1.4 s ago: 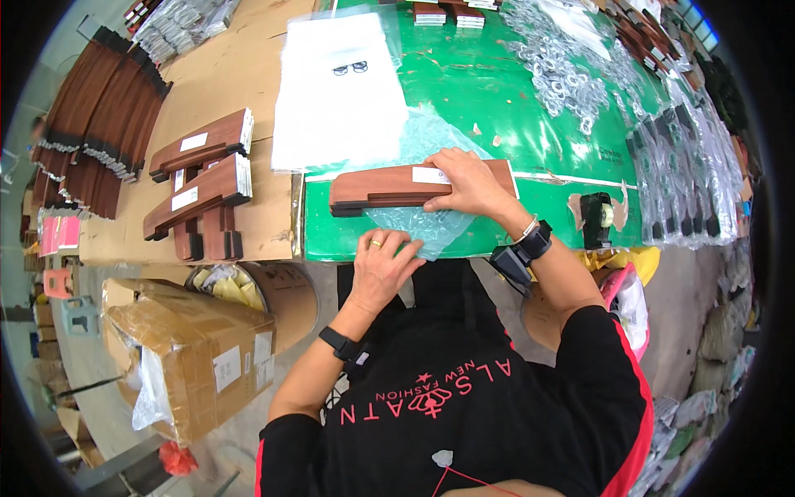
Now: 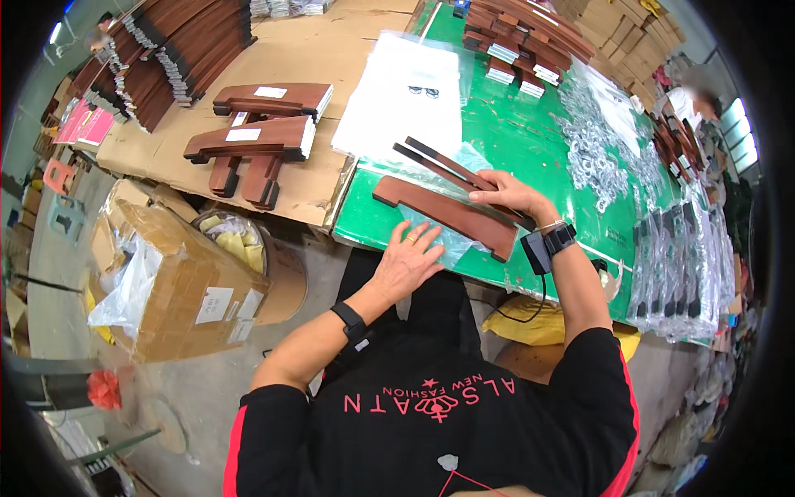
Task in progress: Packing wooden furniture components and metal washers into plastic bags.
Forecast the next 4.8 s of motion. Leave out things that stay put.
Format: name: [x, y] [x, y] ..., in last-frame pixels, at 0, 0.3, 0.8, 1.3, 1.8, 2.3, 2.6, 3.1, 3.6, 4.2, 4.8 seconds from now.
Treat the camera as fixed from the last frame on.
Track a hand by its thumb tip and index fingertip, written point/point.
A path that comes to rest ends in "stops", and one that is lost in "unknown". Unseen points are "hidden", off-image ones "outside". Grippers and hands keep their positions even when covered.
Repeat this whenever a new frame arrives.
brown wooden leg with white label: [466, 175] [513, 181] [482, 240] [445, 209] [506, 172] [529, 187] [541, 186] [534, 164] [444, 199] [452, 197] [463, 205]
brown wooden leg with black foot: [456, 181] [499, 187] [482, 197] [463, 206] [446, 215] [446, 215] [446, 215] [446, 215] hidden hidden hidden
small translucent plastic wrapping sheet: [452, 201] [466, 203] [470, 194] [464, 182] [464, 182] [464, 182] [472, 180] [458, 213] [433, 223] [459, 229] [459, 229]
left hand: [438, 265]/[439, 251] [456, 216]/[451, 209] [449, 197]/[448, 199] [345, 160]/[352, 158] [410, 230]/[420, 204] [445, 162]/[435, 130] [460, 158]/[451, 131] [434, 241]/[439, 239] [428, 255]/[431, 252] [431, 199]/[437, 180] [393, 155]/[387, 156]
right hand: [469, 199]/[471, 191] [512, 222]/[510, 193] [485, 271]/[492, 231] [454, 240]/[460, 203] [495, 213]/[521, 183] [509, 223]/[533, 199] [517, 218]/[538, 200] [519, 204]/[541, 178] [439, 233]/[452, 181] [436, 231]/[446, 190] [454, 218]/[462, 185]

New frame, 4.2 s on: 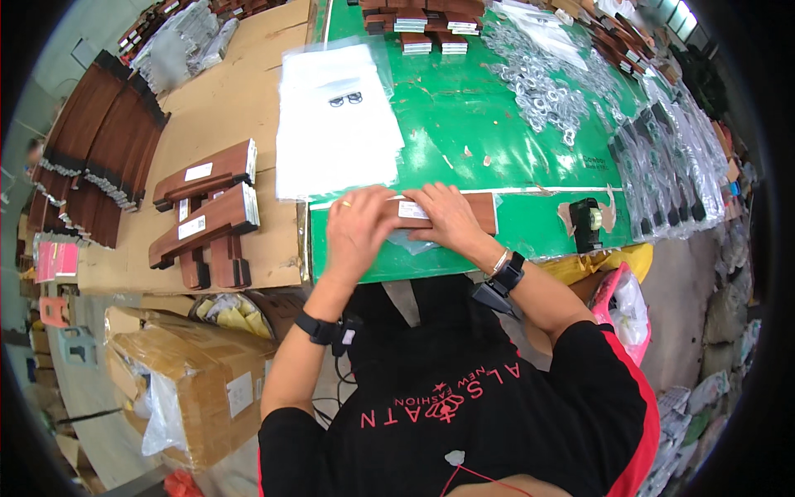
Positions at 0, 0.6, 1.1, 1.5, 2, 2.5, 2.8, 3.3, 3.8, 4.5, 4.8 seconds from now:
brown wooden leg with white label: [412, 210] [427, 214] [427, 214] [427, 214] [427, 214] [427, 214] [415, 211] [423, 240] [445, 221] [472, 262] [455, 250]
small translucent plastic wrapping sheet: [414, 239] [414, 239] [414, 239] [414, 239] [414, 239] [414, 239] [414, 239] [422, 227] [443, 212] [483, 293] [463, 276]
clear plastic bag with printed warning symbols: [338, 119] [338, 124] [318, 83] [342, 154] [344, 191] [246, 325] [356, 299] [442, 298] [209, 290] [352, 151] [361, 161]
left hand: [394, 216]/[391, 197] [343, 178]/[338, 181] [268, 64]/[277, 74] [310, 189]/[319, 195] [338, 226]/[337, 215] [187, 364]/[161, 338] [408, 273]/[404, 257] [421, 247]/[429, 252] [91, 277]/[72, 237] [395, 155]/[382, 131] [387, 207]/[398, 172]
right hand: [413, 239]/[407, 195] [425, 224]/[420, 186] [367, 183]/[362, 154] [376, 201]/[380, 200] [358, 228]/[354, 216] [444, 197]/[446, 169] [440, 210]/[442, 188] [445, 248]/[443, 212] [461, 233]/[438, 200] [489, 294]/[473, 251] [462, 276]/[462, 237]

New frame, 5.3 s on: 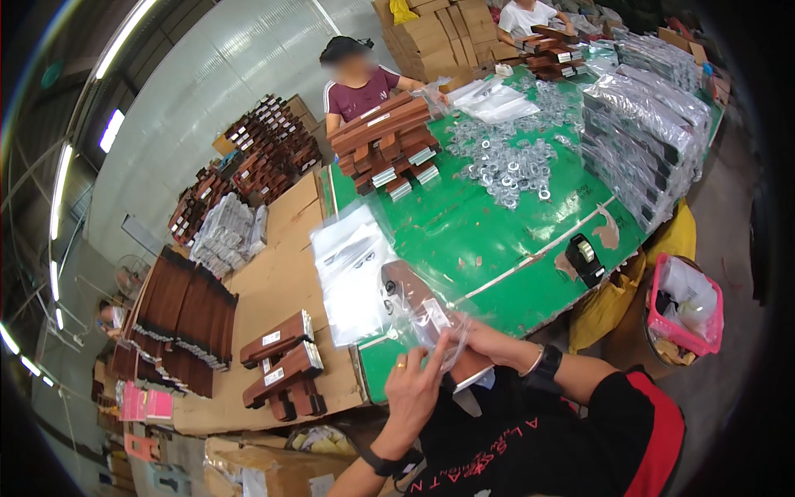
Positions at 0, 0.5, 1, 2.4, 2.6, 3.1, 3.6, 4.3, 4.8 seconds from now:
brown wooden leg with white label: [431, 317] [425, 312] [428, 313] [441, 306] [439, 304] [430, 299] [410, 306] stops
clear plastic bag with printed warning symbols: [410, 304] [419, 317] [455, 330] [459, 319] [455, 321] [451, 326] [446, 320] [462, 313] [448, 308]
left hand: [438, 366]/[445, 333] [447, 380]/[451, 355] [492, 398]/[501, 366] [447, 376]/[449, 355] [455, 377]/[461, 352] [465, 388]/[469, 360] [468, 315]/[477, 297] [479, 314]/[483, 299] [482, 312]/[486, 285]
right hand: [444, 331]/[434, 326] [437, 335]/[438, 309] [436, 328]/[435, 307] [497, 336]/[487, 287] [492, 332]/[498, 282] [498, 299]/[499, 286] [509, 307]/[491, 295] [554, 293]/[551, 299] [484, 239]/[491, 223]

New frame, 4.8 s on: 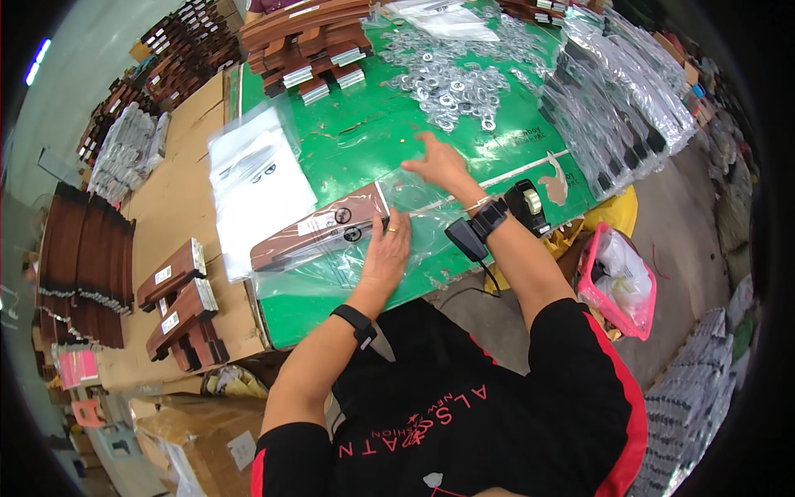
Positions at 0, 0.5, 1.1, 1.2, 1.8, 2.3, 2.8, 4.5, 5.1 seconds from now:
clear plastic bag with printed warning symbols: [358, 240] [358, 240] [358, 240] [358, 240] [372, 231] [372, 231] [376, 232] [366, 241] [360, 247]
small packet of metal washers: hidden hidden [442, 125] [446, 117] [462, 208] [494, 202] [499, 193] hidden [358, 264]
left hand: [398, 243]/[404, 213] [395, 240]/[397, 208] [399, 242]/[403, 214] [395, 244]/[402, 218] [397, 207]/[403, 178] [442, 206]/[455, 192] [448, 199]/[449, 195] [391, 252]/[399, 228] [345, 310]/[322, 280]
right hand: [408, 159]/[418, 142] [444, 129]/[448, 114] [438, 123]/[446, 123] [440, 109]/[446, 116] [469, 217]/[464, 220] [503, 210]/[492, 208] [504, 200]/[495, 197] [460, 176]/[465, 138] [414, 215]/[403, 186]

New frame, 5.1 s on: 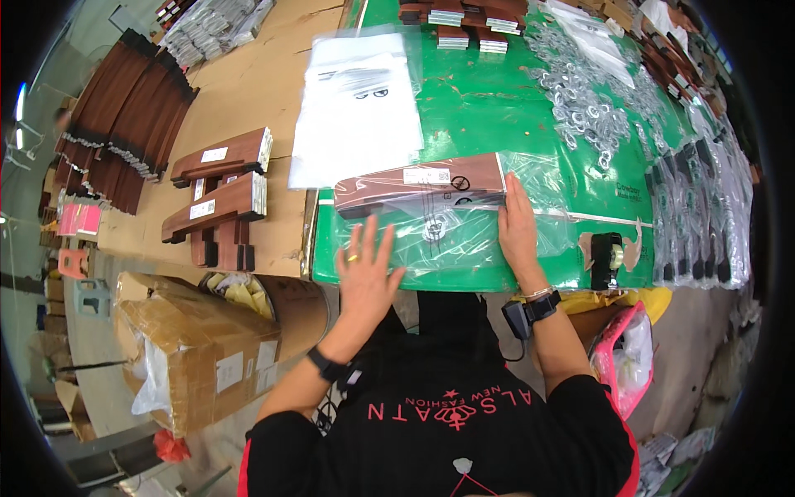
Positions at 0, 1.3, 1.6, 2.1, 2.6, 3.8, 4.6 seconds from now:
clear plastic bag with printed warning symbols: [445, 214] [449, 218] [449, 216] [458, 220] stops
small packet of metal washers: [435, 230] hidden [417, 215] hidden hidden hidden hidden
left hand: [399, 269]/[393, 229] [455, 236]/[465, 215] [477, 226]/[490, 212] [497, 207]/[498, 184] [500, 206]/[499, 189] [501, 204]/[498, 187] [497, 186]/[505, 175]
right hand: [503, 208]/[508, 176] [495, 209]/[507, 174] [500, 214]/[513, 174] [513, 217]/[524, 180] [547, 203]/[566, 185] [529, 160]/[541, 159] [524, 159]/[522, 161]

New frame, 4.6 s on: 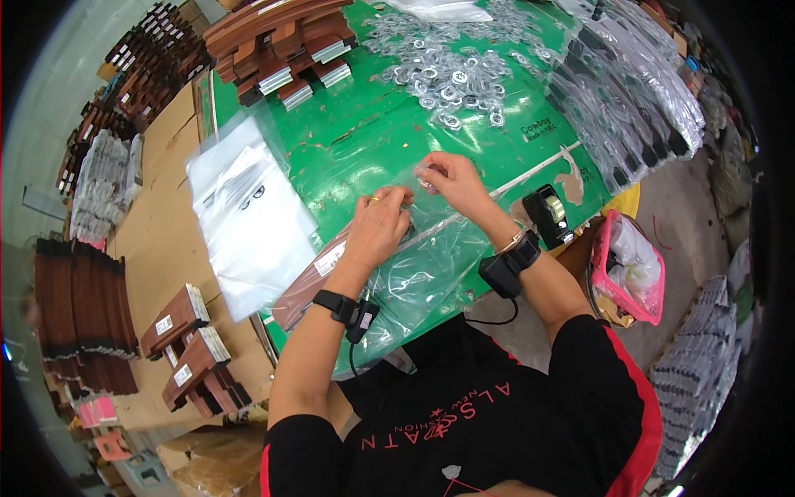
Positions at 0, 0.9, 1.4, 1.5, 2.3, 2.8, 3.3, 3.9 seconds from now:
clear plastic bag with printed warning symbols: [391, 267] [385, 276] [373, 282] stops
left hand: [406, 215]/[408, 199] [371, 191]/[371, 174] [354, 193]/[365, 177] [357, 194]/[366, 180] [372, 224]/[368, 204] [375, 234]/[368, 208] [380, 240]/[369, 209] [389, 260]/[377, 203]
right hand: [417, 172]/[418, 174] [395, 202]/[398, 203] [376, 249]/[371, 238] [378, 251]/[372, 237] [451, 252]/[469, 226] [462, 276]/[458, 261] [453, 328]/[442, 317] [476, 248]/[464, 219]

